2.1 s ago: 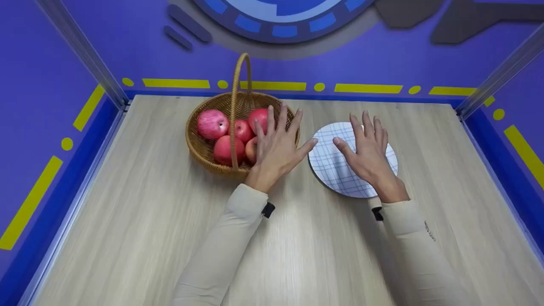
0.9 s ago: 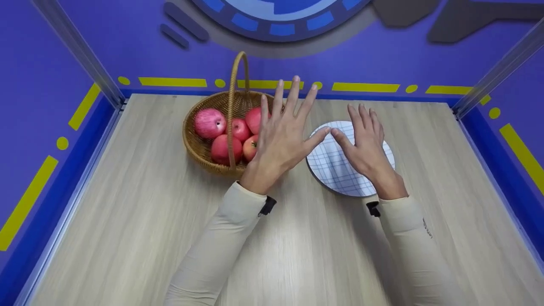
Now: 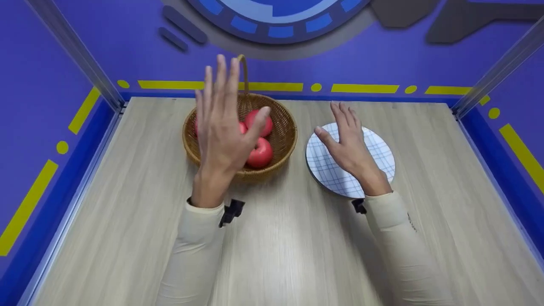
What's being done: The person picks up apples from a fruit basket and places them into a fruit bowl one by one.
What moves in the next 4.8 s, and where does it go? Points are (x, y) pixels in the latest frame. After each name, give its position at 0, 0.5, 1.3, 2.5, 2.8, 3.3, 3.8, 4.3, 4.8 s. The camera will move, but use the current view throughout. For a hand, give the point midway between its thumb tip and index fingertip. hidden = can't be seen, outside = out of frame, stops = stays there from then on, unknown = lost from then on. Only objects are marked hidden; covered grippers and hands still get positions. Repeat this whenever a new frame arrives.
wicker basket with handle: (240, 137) (240, 137) (240, 137) (239, 136) (241, 136) (248, 138) (254, 138) stops
left hand: (254, 89) (203, 98) (192, 126) (192, 136) (193, 136) (201, 137) (206, 137) (209, 136) (214, 135)
right hand: (327, 120) (317, 123) (303, 130) (293, 137) (295, 138) (302, 140) (308, 143) stops

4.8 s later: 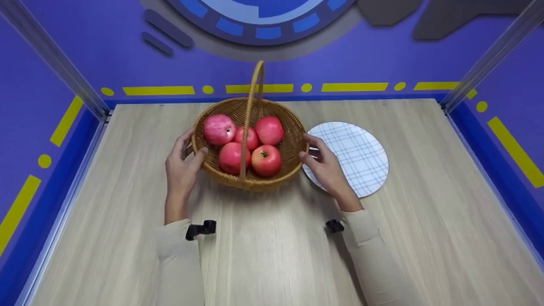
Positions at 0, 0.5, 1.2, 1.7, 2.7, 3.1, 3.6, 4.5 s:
right hand: (304, 147) (310, 145) (290, 142) (277, 153) (269, 159) (269, 160) (269, 161) (275, 152)

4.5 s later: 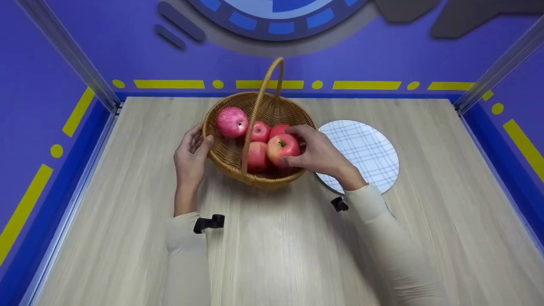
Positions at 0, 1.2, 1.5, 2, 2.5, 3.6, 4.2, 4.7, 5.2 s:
red-yellow apple: (283, 150) (327, 125) (342, 121) (362, 113) (365, 113) (354, 123) (350, 128) (349, 130) (346, 131)
right hand: (286, 149) (336, 126) (350, 122) (372, 116) (375, 115) (362, 124) (359, 127) stops

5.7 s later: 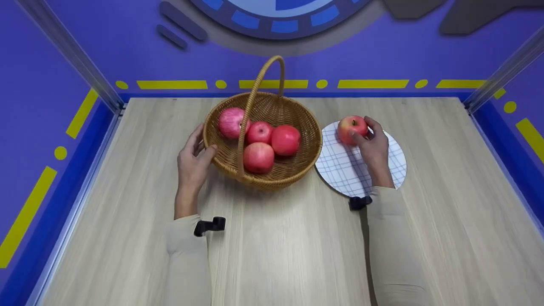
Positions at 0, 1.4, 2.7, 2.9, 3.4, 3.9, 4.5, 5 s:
right hand: (362, 128) (359, 116) (303, 129) (298, 130) (288, 138) (284, 143) stops

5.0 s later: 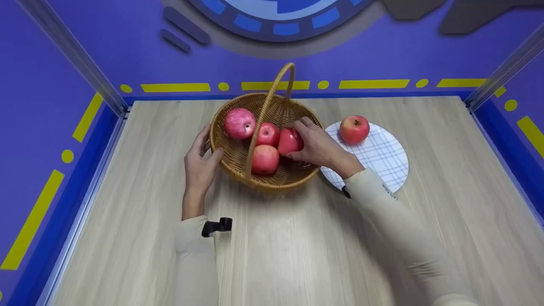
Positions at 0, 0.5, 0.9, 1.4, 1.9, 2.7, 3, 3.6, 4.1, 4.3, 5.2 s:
red apple: (292, 141) (295, 139) (297, 135) (307, 130) (320, 128) (337, 126) (349, 124) (354, 129) (347, 136) (343, 138) (337, 145)
right hand: (288, 145) (295, 139) (300, 136) (312, 133) (327, 131) (343, 129) (354, 127) (362, 132) (354, 140) (350, 142) (343, 149)

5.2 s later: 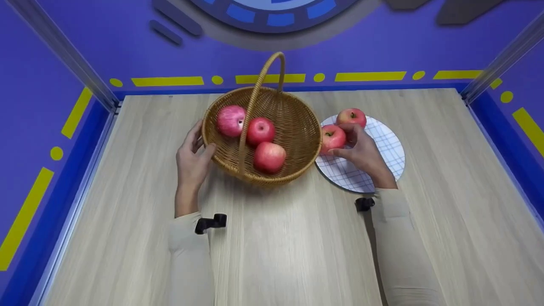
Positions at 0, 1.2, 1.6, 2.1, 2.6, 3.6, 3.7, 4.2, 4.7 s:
right hand: (338, 143) (338, 140) (339, 141) (344, 138) (345, 132) (314, 130) (308, 132) (291, 140) (281, 147)

